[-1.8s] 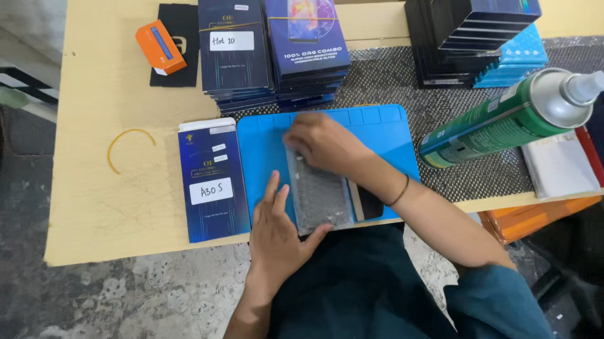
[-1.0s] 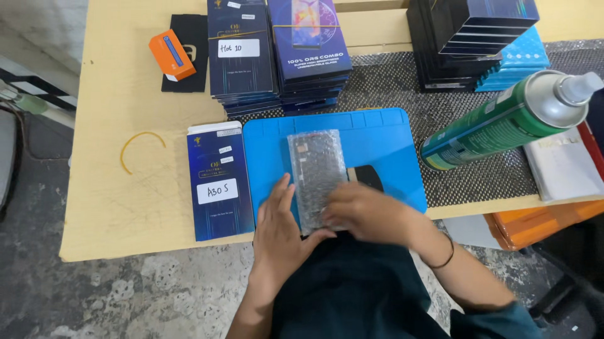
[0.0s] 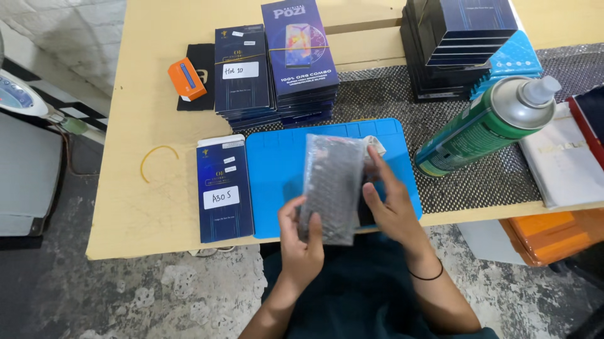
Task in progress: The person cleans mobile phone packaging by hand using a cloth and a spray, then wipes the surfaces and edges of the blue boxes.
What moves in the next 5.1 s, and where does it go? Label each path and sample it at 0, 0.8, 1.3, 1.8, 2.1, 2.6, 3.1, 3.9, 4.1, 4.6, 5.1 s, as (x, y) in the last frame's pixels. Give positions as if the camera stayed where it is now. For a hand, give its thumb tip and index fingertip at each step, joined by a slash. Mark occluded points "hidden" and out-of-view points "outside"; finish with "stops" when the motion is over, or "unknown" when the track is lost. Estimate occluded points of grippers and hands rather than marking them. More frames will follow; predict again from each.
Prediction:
bubble-wrapped phone screen: (332, 188) (350, 207) (361, 202) (367, 234) (357, 239) (352, 249) (389, 241) (414, 210) (403, 210) (352, 203) (341, 193)
dark blue box labeled A30 S: (224, 189) (237, 186) (301, 222) (310, 224) (310, 232) (319, 236) (316, 241) (332, 257) (329, 255) (326, 254) (326, 247)
left hand: (318, 217)/(306, 199) (268, 203)/(224, 184) (323, 226)/(285, 190) (334, 235)/(311, 194) (333, 248)/(303, 206) (330, 249)/(296, 223) (344, 260)/(273, 217) (361, 274)/(314, 232) (359, 269)/(298, 227) (358, 266)/(294, 223) (356, 263)/(292, 213)
right hand: (365, 187)/(369, 148) (367, 196)/(362, 168) (377, 187)/(371, 165) (382, 213)/(369, 179) (378, 241)/(381, 197) (380, 258)/(370, 224) (405, 244)/(405, 213) (439, 228)/(487, 192) (417, 231)/(404, 234) (368, 215)/(369, 192) (355, 201)/(362, 162)

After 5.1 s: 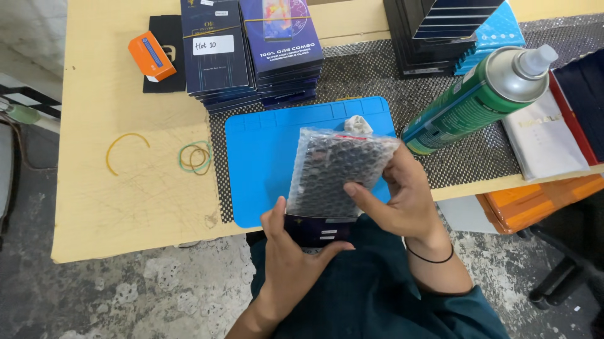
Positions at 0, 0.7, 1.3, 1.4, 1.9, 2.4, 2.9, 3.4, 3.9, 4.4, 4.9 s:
bubble-wrapped phone screen: (337, 177) (384, 201) (388, 155) (379, 170) (370, 179) (344, 184) (319, 192) (309, 204) (311, 205) (320, 230) (315, 232)
dark blue box labeled A30 S: (318, 233) (349, 259) (323, 250) (318, 245) (319, 238) (317, 239) (312, 232) (306, 230) (313, 231) (317, 256) (312, 250)
left hand: (350, 247)/(281, 200) (371, 291)/(318, 208) (352, 259)/(286, 215) (352, 257)/(277, 216) (350, 255)/(282, 212) (350, 250)/(284, 212) (346, 238)/(274, 207) (336, 230)/(268, 206) (343, 239)/(277, 207) (334, 269)/(285, 204) (334, 261)/(269, 228)
right hand: (350, 185)/(355, 142) (408, 194)/(307, 157) (475, 141)/(441, 88) (449, 165)/(440, 139) (414, 183)/(432, 151) (360, 174)/(387, 149) (327, 193)/(345, 168) (331, 202)/(330, 185) (342, 210)/(330, 196) (359, 246)/(329, 221) (356, 224)/(339, 230)

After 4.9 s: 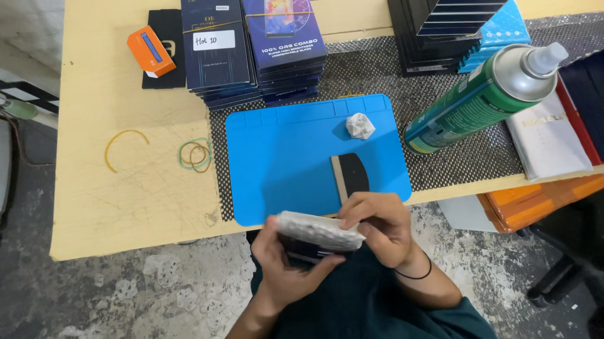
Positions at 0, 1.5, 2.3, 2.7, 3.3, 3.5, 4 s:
dark blue box labeled A30 S: (314, 249) (315, 248) (321, 262) stops
left hand: (336, 259)/(271, 226) (341, 249)/(301, 232) (330, 252)/(304, 224) (311, 243)/(312, 238) (304, 252)/(281, 244) (304, 250)/(293, 246) (295, 231)/(297, 237)
right hand: (359, 223)/(342, 228) (332, 230)/(338, 228) (338, 228)/(339, 219) (341, 244)/(341, 236) (351, 240)/(361, 228) (350, 241)/(352, 237) (337, 225)/(356, 236)

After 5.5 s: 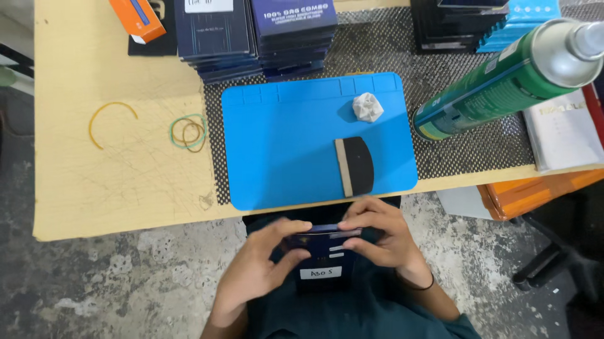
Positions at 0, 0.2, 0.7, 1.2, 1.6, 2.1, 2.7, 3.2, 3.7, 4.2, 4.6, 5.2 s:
dark blue box labeled A30 S: (322, 256) (321, 238) (303, 169) (304, 165) (310, 171) (301, 163) (301, 163) (307, 168) (301, 159) stops
small crumpled white cloth: (367, 107) (367, 107) (367, 107) (366, 103) (375, 119) (602, 81) outside (577, 30) (318, 192) (295, 175) (271, 205) (275, 220)
left hand: (307, 251)/(310, 225) (296, 221)/(303, 199) (287, 129)/(281, 109) (326, 186)/(315, 151) (321, 175)/(318, 150) (302, 162)/(304, 141) (303, 165)/(301, 144) (320, 227)/(289, 171) (317, 216)/(291, 177) (312, 221)/(275, 163) (301, 214)/(272, 164) (299, 218)/(272, 163)
right hand: (346, 242)/(341, 225) (351, 216)/(354, 190) (318, 162)/(327, 138) (361, 113)/(363, 91) (368, 121)/(365, 106) (564, 76)/(601, 56) outside (586, 15)/(594, 26) (321, 211)/(314, 199) (307, 177)/(298, 176) (285, 216)/(274, 212) (289, 227)/(284, 235)

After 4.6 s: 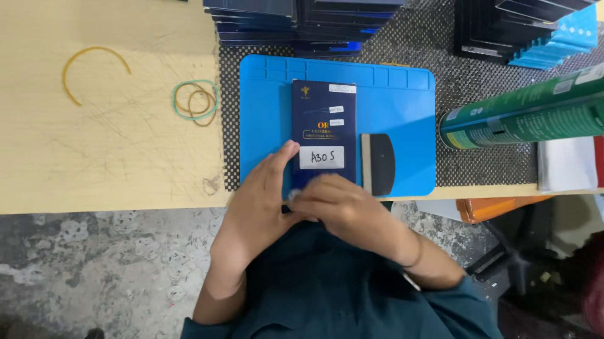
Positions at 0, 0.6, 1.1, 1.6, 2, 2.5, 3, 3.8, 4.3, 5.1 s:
small crumpled white cloth: (294, 196) (297, 214) (339, 189) (347, 130) (346, 112) (334, 92) (311, 129) (298, 87) (299, 107) (300, 138)
left hand: (315, 207)/(292, 147) (310, 210)/(293, 147) (331, 217)/(307, 161) (328, 213)/(305, 161) (328, 210)/(309, 159) (328, 210)/(309, 160) (326, 210)/(300, 159) (324, 213)/(279, 145) (324, 213)/(280, 156) (327, 216)/(302, 163)
right hand: (304, 209)/(292, 202) (309, 222)/(298, 229) (346, 196)/(337, 197) (357, 134)/(346, 136) (355, 111)/(348, 118) (338, 92)/(327, 98) (324, 126)/(308, 134) (304, 88)/(291, 89) (304, 172)/(294, 187) (305, 142)/(307, 144)

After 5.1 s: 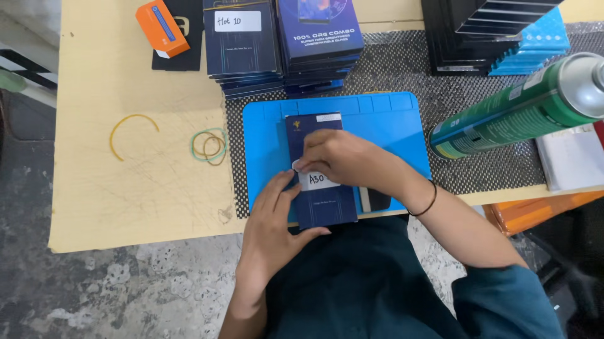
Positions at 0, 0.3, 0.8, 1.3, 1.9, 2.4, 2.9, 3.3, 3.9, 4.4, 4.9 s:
dark blue box labeled A30 S: (321, 169) (321, 170) (323, 168) (323, 169) (323, 169) (322, 169) (323, 169) (320, 167) (333, 174) (332, 178) (330, 184)
small crumpled white cloth: (297, 166) (287, 122) (314, 134) (346, 139) (344, 198) (307, 226) (353, 202) (368, 221) (365, 216) (343, 226) (361, 195)
left hand: (330, 233)/(301, 187) (331, 232)/(301, 187) (331, 231)/(302, 185) (331, 229)/(303, 185) (331, 229)/(303, 186) (310, 220)/(301, 184) (348, 239)/(308, 178) (352, 218)/(328, 173) (356, 246)/(320, 190) (344, 229)/(311, 202) (348, 245)/(301, 200)
right hand: (302, 169)/(305, 171) (292, 127)/(289, 132) (319, 135)/(316, 139) (349, 148)/(344, 141) (360, 201)/(339, 197) (332, 232)/(306, 229) (359, 210)/(351, 199) (374, 227)/(367, 220) (372, 218)/(368, 215) (352, 236)/(342, 230) (366, 200)/(360, 190)

